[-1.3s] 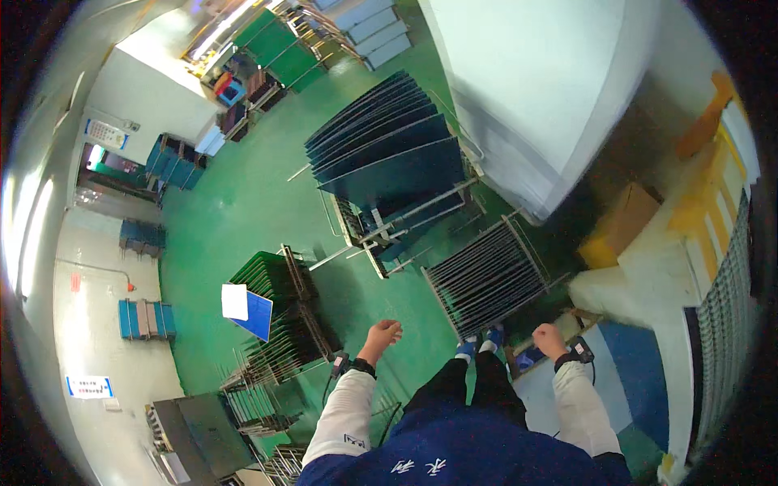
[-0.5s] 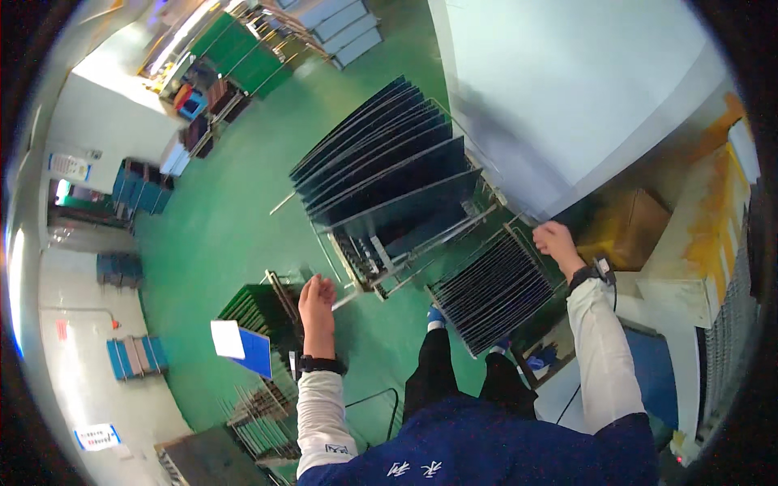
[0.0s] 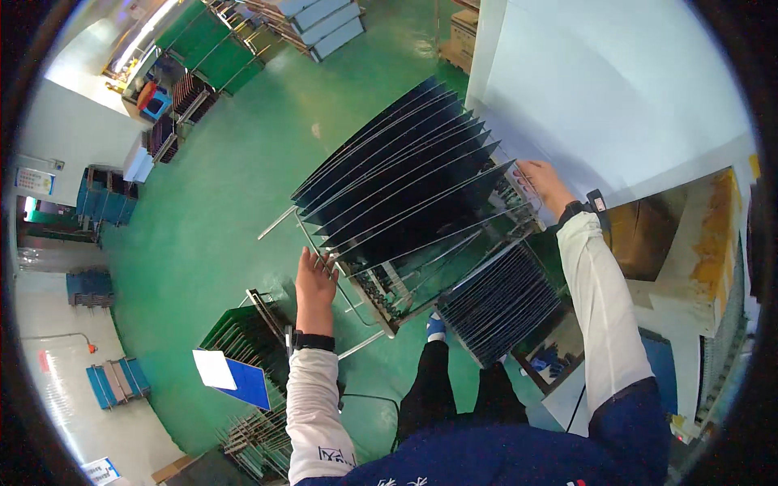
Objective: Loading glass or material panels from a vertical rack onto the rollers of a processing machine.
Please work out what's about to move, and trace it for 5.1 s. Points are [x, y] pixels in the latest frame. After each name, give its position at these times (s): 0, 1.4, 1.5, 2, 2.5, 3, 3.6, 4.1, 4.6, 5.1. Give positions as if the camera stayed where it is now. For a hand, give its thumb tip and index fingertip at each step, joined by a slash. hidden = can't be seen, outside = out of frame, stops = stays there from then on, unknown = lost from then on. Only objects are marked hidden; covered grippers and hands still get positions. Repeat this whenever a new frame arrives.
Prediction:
metal slotted panel rack: [404, 209] [551, 403] [567, 410] [596, 408] [601, 408] [607, 415] stops
blue square panel: hidden hidden hidden hidden hidden hidden [628, 448] [670, 468] [669, 461] [665, 474]
blue square panel: hidden hidden hidden hidden hidden hidden [610, 430] [661, 439] [648, 426] [670, 370]
left hand: [304, 250]/[319, 250] [529, 372]/[529, 376] [559, 379]/[558, 383] [597, 372]/[596, 376] [594, 374]/[594, 373] [583, 378]/[581, 372] [542, 413]/[538, 408] [595, 425]/[590, 420] [620, 429]/[616, 425] [588, 431]/[595, 431]
right hand: [521, 160]/[518, 172] [585, 455]/[580, 452] [592, 460]/[587, 456] [606, 452]/[601, 452] [613, 448]/[607, 448] [607, 463]/[618, 453] [602, 447]/[604, 445] [662, 465]/[663, 465] [666, 446]/[665, 444] [660, 444]/[660, 448]

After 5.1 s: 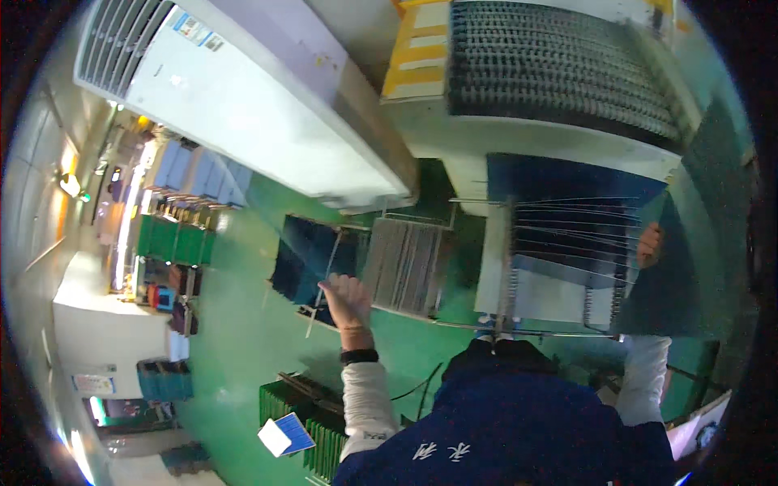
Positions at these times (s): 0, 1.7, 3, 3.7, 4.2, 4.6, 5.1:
blue square panel: [690, 243] [632, 137] [580, 8] stops
blue square panel: [261, 213] [481, 179] [547, 164] [589, 89] [589, 78] [584, 69] [581, 64]
left hand: [323, 285]/[333, 283] [409, 220]/[411, 212] [495, 239]/[493, 235] [591, 157]/[599, 159] [585, 176]/[592, 179] [549, 223]/[555, 224] [501, 254]/[506, 253]
right hand: [662, 227]/[662, 230] [669, 158]/[659, 161] [576, 60]/[574, 60] [616, 142]/[616, 127] [592, 141]/[596, 109] [569, 144]/[568, 105] [580, 119]/[574, 93]

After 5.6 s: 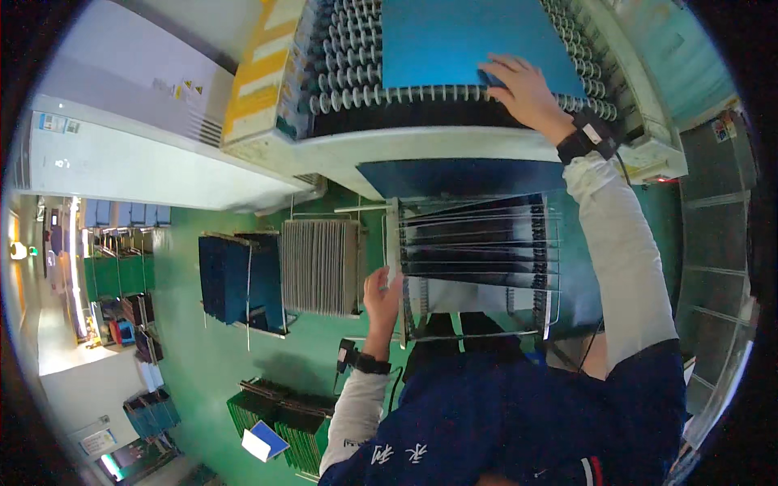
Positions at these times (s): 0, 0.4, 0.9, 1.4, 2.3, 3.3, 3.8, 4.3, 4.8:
blue square panel: [474, 34] outside outside outside outside outside outside hidden hidden
blue square panel: hidden [460, 268] [462, 269] [489, 275] [505, 154] [470, 80] [479, 65] [462, 6] [462, 6]
left hand: [398, 278]/[387, 271] [409, 279]/[398, 271] [410, 278]/[400, 266] [399, 300]/[398, 295] [407, 299]/[412, 300] [409, 302]/[414, 303] [413, 300]/[415, 301] [411, 301]/[413, 298] [424, 291]/[419, 293]
right hand: [494, 90]/[488, 66] [489, 276]/[485, 263] [491, 280]/[493, 275] [524, 282]/[523, 274] [568, 198]/[554, 194] [485, 140]/[481, 158] [496, 123]/[488, 138] [495, 281]/[491, 266] [499, 253]/[499, 246]

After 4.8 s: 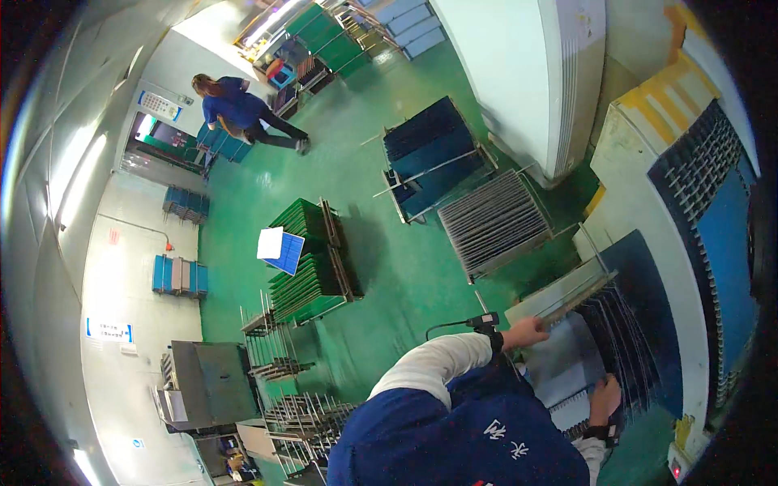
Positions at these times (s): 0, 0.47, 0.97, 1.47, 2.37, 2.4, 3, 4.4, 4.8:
blue square panel: [583, 358] [598, 371] [668, 348] [676, 342] [695, 308] [697, 308] [704, 294] [749, 250] [749, 250]
left hand: [546, 336]/[539, 332] [542, 335]/[538, 333] [538, 338]/[535, 338] [574, 357]/[579, 354] [647, 304]/[650, 319] [648, 302]/[650, 318] [663, 291]/[664, 299] [511, 333]/[512, 337] [533, 348]/[534, 351]
right hand: [602, 380]/[606, 376] [618, 407]/[624, 407] [651, 425]/[653, 419] [639, 391]/[637, 384] [663, 380]/[649, 375] [665, 384]/[650, 379] [682, 387]/[670, 383] [589, 379]/[599, 369] [607, 367]/[609, 370]

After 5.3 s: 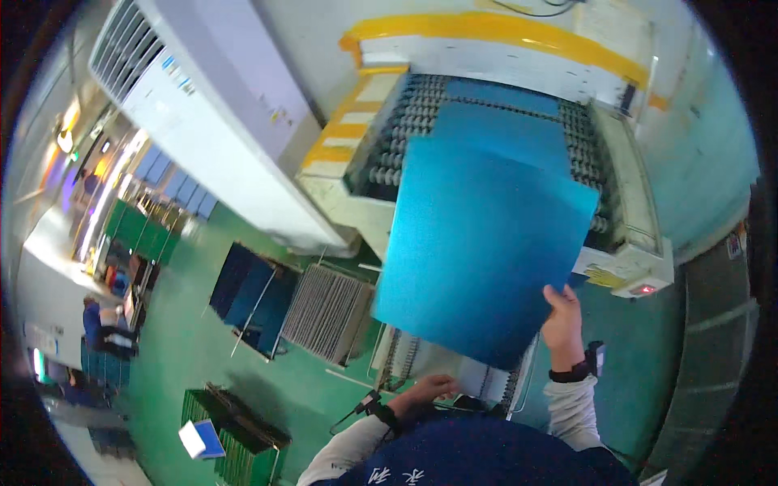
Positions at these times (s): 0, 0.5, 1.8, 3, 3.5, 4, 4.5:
blue square panel: [484, 249] [515, 272] [512, 236] [477, 221] [469, 204] stops
left hand: [454, 383]/[457, 387] [451, 351]/[465, 347] [411, 313]/[427, 307] [346, 302]/[364, 296] [386, 326]/[393, 333] [366, 274]/[378, 270] [373, 263]/[382, 259]
right hand: [549, 286]/[549, 280] [500, 343]/[501, 344] [519, 304]/[503, 315] [537, 262]/[528, 265] [508, 281]/[501, 283] [415, 353]/[412, 347] [377, 369]/[378, 358]

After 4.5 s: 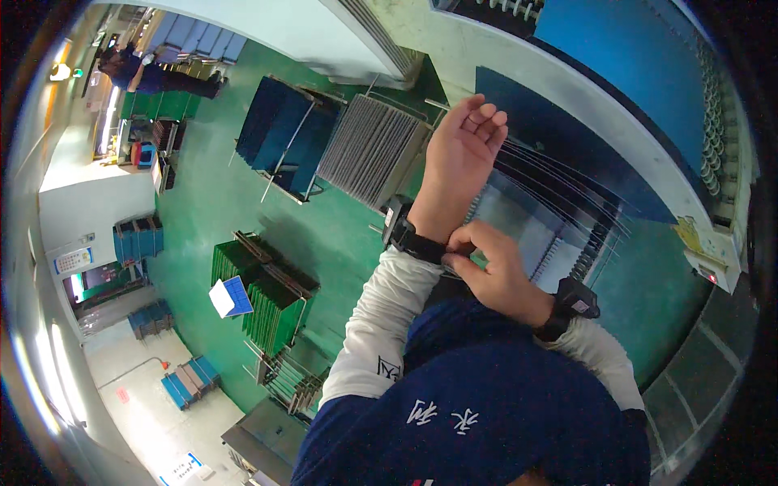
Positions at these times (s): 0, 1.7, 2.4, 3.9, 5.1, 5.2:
left hand: [464, 103]/[479, 100] [518, 88]/[536, 97] [486, 76]/[513, 85] [498, 166]/[499, 164] [491, 108]/[500, 116] [484, 111]/[492, 117]
right hand: [451, 261]/[455, 247] [447, 242]/[446, 226] [447, 236]/[441, 214] [435, 210]/[457, 188] [434, 212]/[449, 181] [436, 214]/[446, 186]

